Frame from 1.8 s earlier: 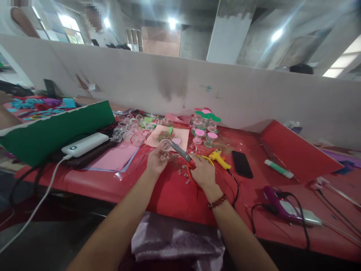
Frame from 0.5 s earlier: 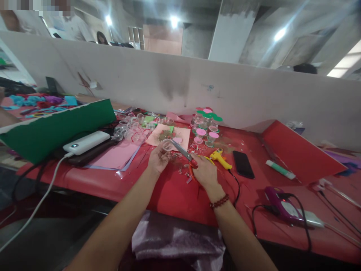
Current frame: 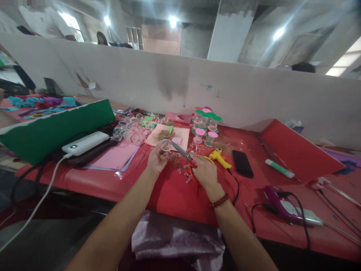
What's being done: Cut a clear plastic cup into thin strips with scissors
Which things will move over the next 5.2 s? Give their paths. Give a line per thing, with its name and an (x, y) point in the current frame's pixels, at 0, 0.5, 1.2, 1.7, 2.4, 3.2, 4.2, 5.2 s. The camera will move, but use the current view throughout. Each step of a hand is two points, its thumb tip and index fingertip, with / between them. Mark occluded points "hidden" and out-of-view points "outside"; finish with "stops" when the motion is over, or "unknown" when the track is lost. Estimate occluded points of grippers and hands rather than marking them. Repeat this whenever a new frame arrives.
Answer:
left hand: (162, 143)/(166, 142) (161, 143)/(166, 142) (162, 144)/(164, 142) (163, 144)/(165, 141) (162, 144)/(165, 140) (164, 145)/(165, 141) (166, 145)/(168, 140) (172, 150)/(168, 138)

